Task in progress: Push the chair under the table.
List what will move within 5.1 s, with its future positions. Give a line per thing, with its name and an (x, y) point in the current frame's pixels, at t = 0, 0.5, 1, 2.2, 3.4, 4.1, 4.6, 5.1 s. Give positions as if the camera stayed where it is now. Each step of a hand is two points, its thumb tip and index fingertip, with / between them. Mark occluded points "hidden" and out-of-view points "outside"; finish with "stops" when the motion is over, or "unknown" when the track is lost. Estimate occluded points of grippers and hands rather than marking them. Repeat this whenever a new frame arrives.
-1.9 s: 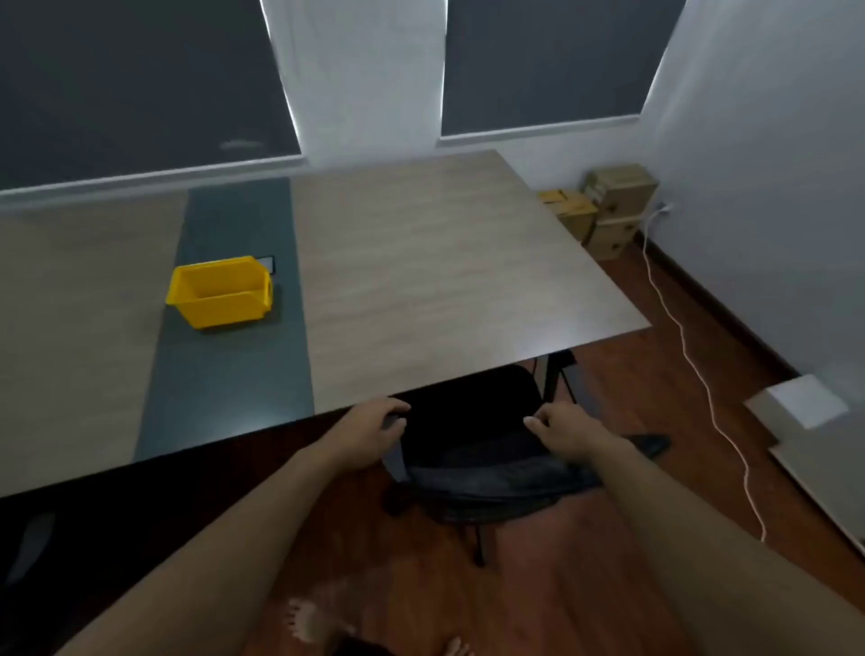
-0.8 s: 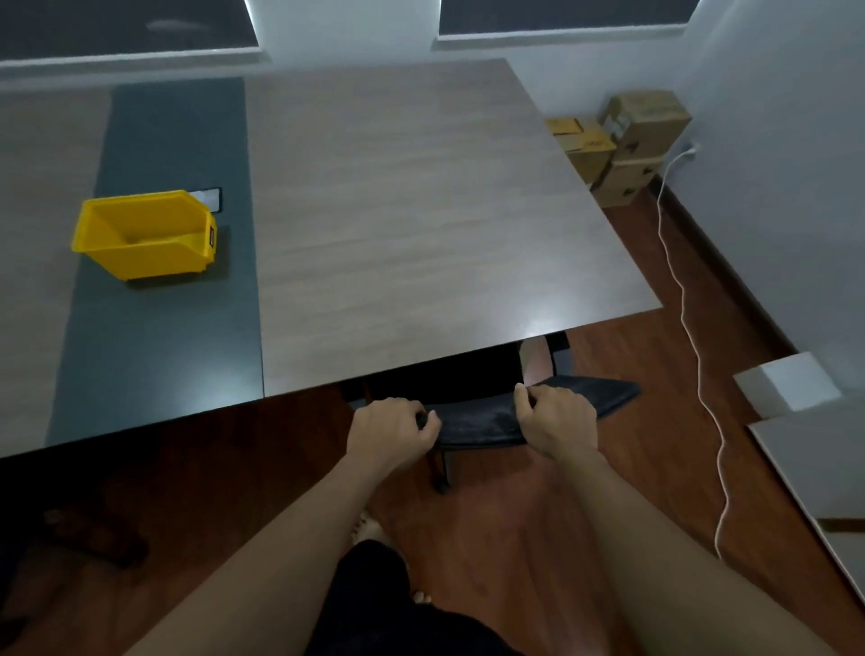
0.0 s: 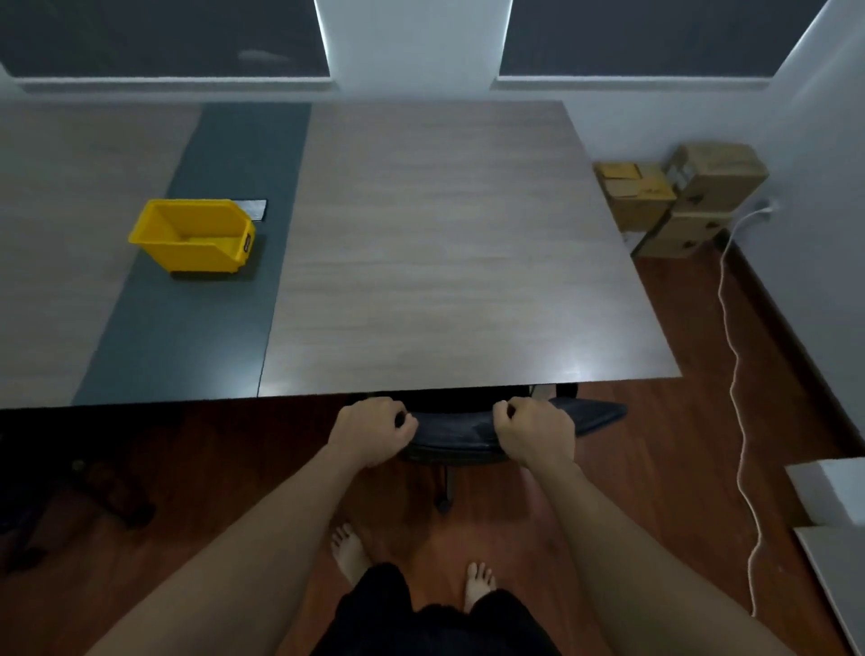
black wheeled office chair: (462, 430) (451, 417) stops
black wheeled office chair: (34, 480) (34, 480) (34, 480) (34, 480) outside outside outside outside
left hand: (413, 413)/(399, 424) (290, 462)/(268, 447) (74, 536)/(57, 527) outside outside outside outside outside
right hand: (504, 408)/(515, 432) (440, 397)/(459, 416) (222, 411)/(243, 406) outside outside outside outside outside

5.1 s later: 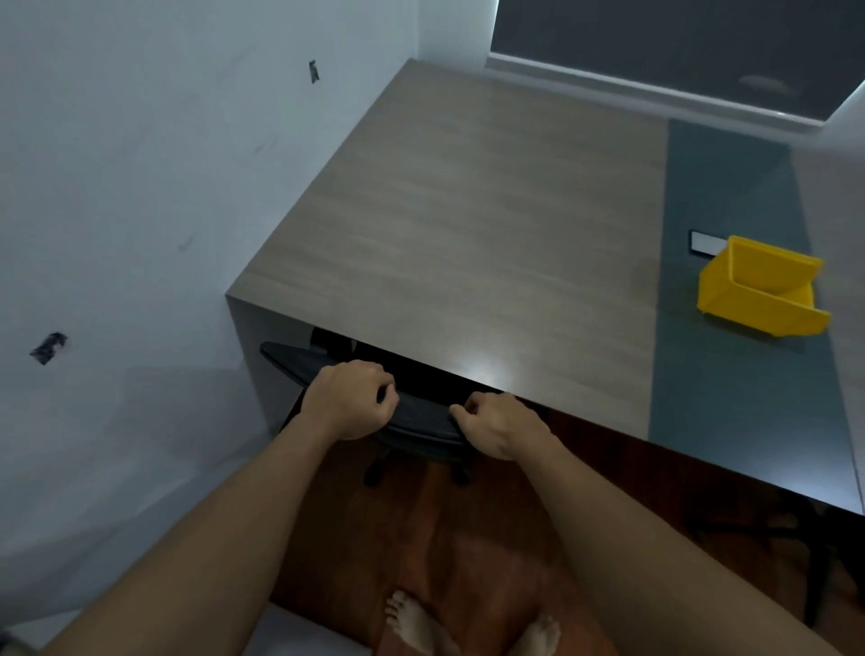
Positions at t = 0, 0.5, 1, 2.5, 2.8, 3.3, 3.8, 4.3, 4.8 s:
black wheeled office chair: (419, 417) (417, 420) (416, 408) (342, 411) stops
large wooden table with a grey-blue stripe: (689, 264) (689, 264) (689, 264) (689, 264) (689, 264) (786, 308) (773, 307) (771, 292) (767, 285)
left hand: (392, 383)/(381, 398) (373, 384)/(375, 401) (375, 372)/(370, 390) (725, 446)/(689, 417) (741, 440)/(705, 406) (711, 421)/(699, 385) (695, 416)/(695, 379) (696, 400)/(697, 363) (699, 389)/(699, 351)
right hand: (451, 404)/(466, 416) (458, 401)/(476, 419) (455, 378)/(475, 403) (853, 465)/(844, 457) (839, 450)/(829, 436) (770, 437)/(787, 407) (763, 430)/(783, 400) (764, 413)/(783, 384) (765, 399)/(782, 371)

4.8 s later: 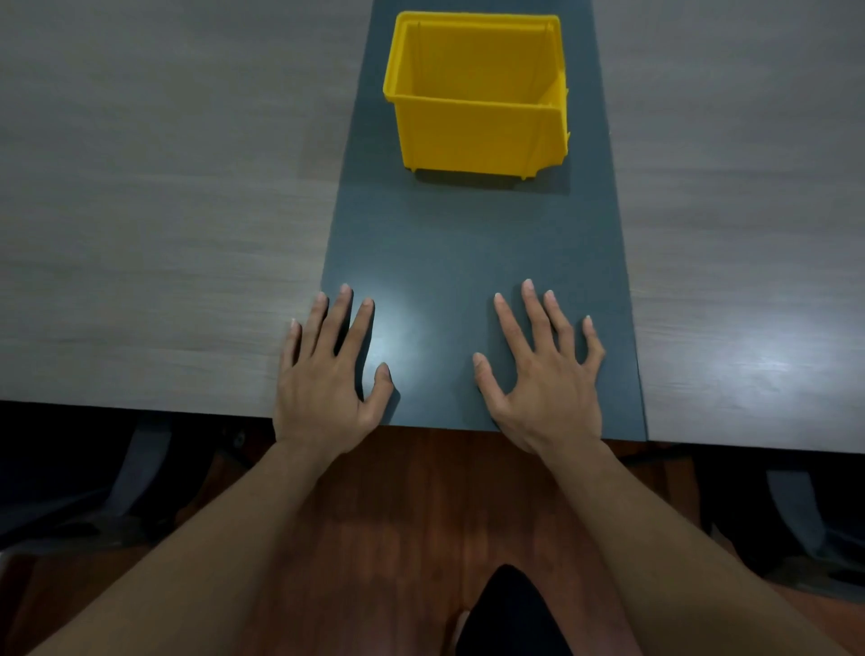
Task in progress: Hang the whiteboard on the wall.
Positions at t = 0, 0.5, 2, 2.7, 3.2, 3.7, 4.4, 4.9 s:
large wooden table with a grey-blue stripe: (480, 135) (479, 140) (478, 135) (469, 52) stops
left hand: (381, 365)/(362, 298) (380, 364)/(360, 296) (382, 365)/(358, 296) (225, 214)/(252, 193) (195, 62)/(216, 59) outside unknown
right hand: (484, 355)/(509, 294) (487, 355)/(510, 292) (484, 352)/(511, 290) (480, 276)/(548, 233) (530, 122)/(578, 131) (335, 66)/(386, 92) outside unknown

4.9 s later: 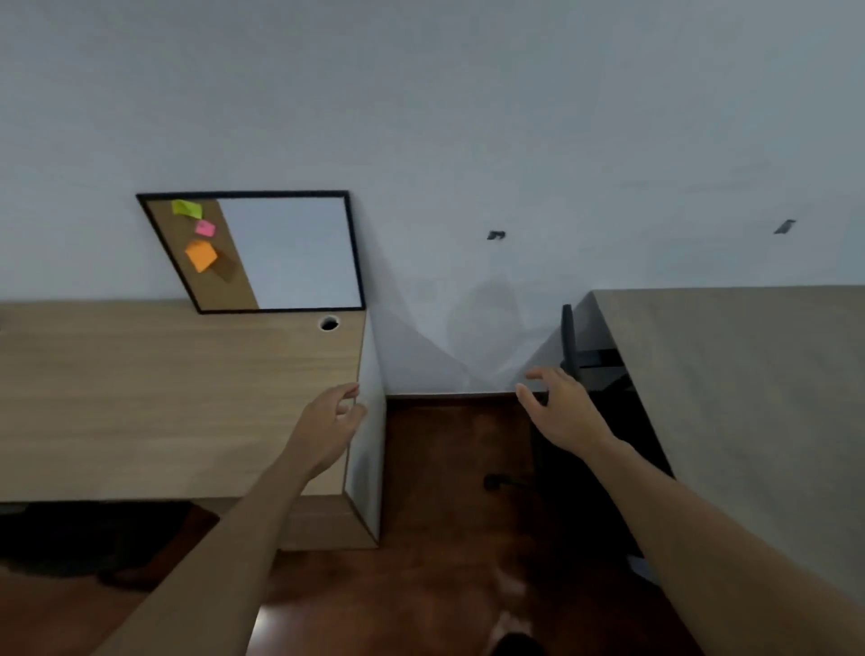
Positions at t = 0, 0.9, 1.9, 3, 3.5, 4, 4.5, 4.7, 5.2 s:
black-framed whiteboard with cork strip and sticky notes: (264, 253) (264, 253) (267, 248) (316, 266) (426, 252) (534, 249) (578, 257) (578, 249) (576, 244)
left hand: (364, 406)/(359, 387) (181, 288)/(184, 284) (164, 217)/(168, 232) (191, 247)/(203, 233) (302, 236)/(311, 222) (416, 224)/(422, 219) (482, 224)/(485, 225) (490, 221)/(488, 225) (499, 226)/(495, 228)
right hand: (518, 388)/(526, 375) (338, 266)/(349, 264) (329, 226)/(348, 225) (391, 257)/(415, 251) (527, 241)/(549, 239) (643, 240)/(652, 246) (679, 244)/(683, 241) (676, 233)/(681, 228) (661, 216)/(676, 220)

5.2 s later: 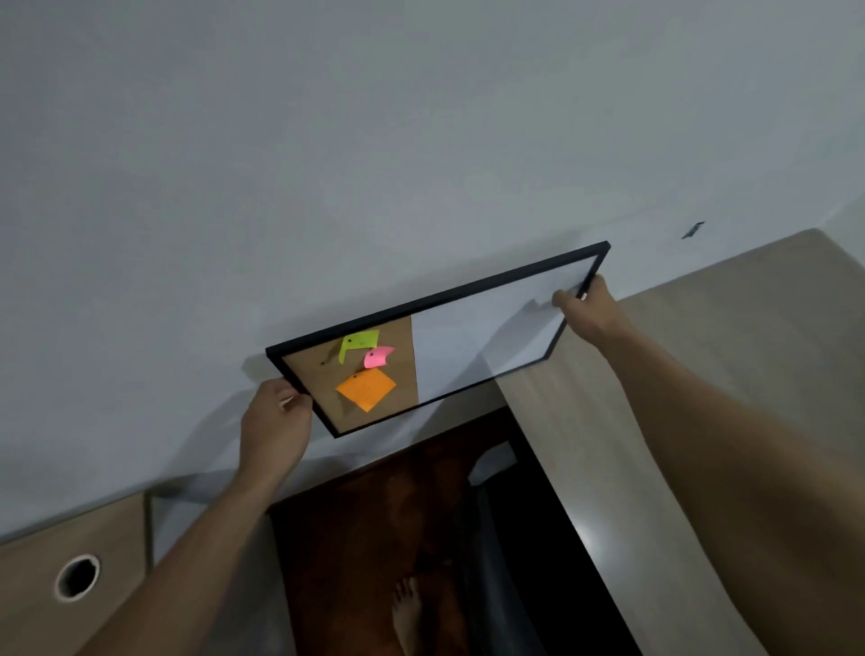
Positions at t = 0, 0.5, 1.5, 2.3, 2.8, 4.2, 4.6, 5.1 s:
black-framed whiteboard with cork strip and sticky notes: (443, 346) (460, 324) (573, 253) (629, 248) (665, 274) hidden hidden hidden
left hand: (301, 394)/(300, 387) (325, 379)/(309, 360) (442, 343)/(444, 313) (507, 350)/(502, 296) (511, 367)/(508, 333) outside outside outside
right hand: (555, 296)/(574, 286) (515, 307)/(557, 279) (560, 301)/(578, 277) (556, 303)/(568, 284) (590, 331)/(610, 325) outside outside outside

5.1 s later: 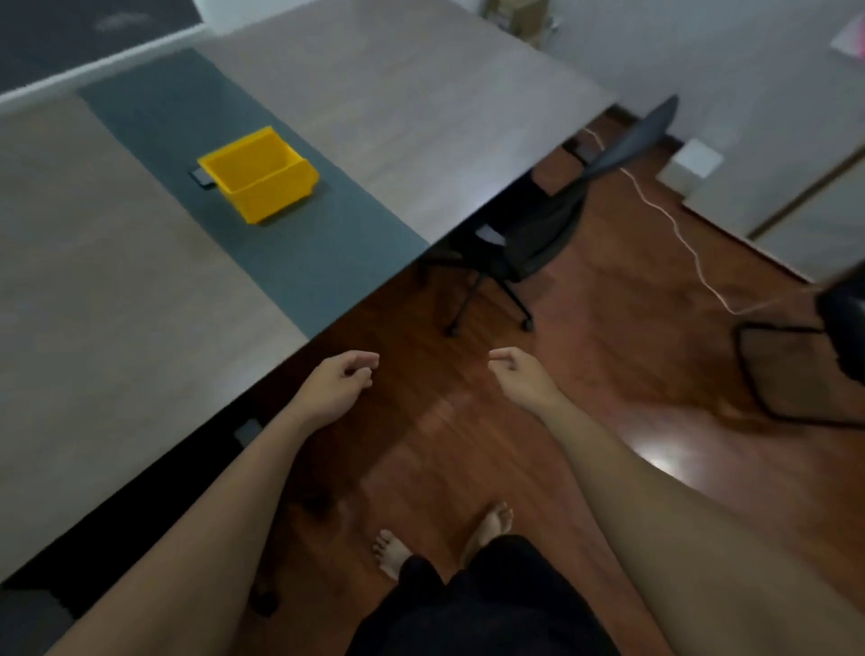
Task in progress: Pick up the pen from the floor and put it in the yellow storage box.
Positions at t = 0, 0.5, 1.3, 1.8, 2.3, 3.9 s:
left hand: (367, 367)/(379, 356) (566, 383)/(573, 377) (838, 477)/(840, 479) (862, 473)/(857, 480) (847, 498)/(842, 504) unknown
right hand: (492, 360)/(489, 356) (709, 480)/(703, 471) outside outside outside (662, 547)/(666, 548)

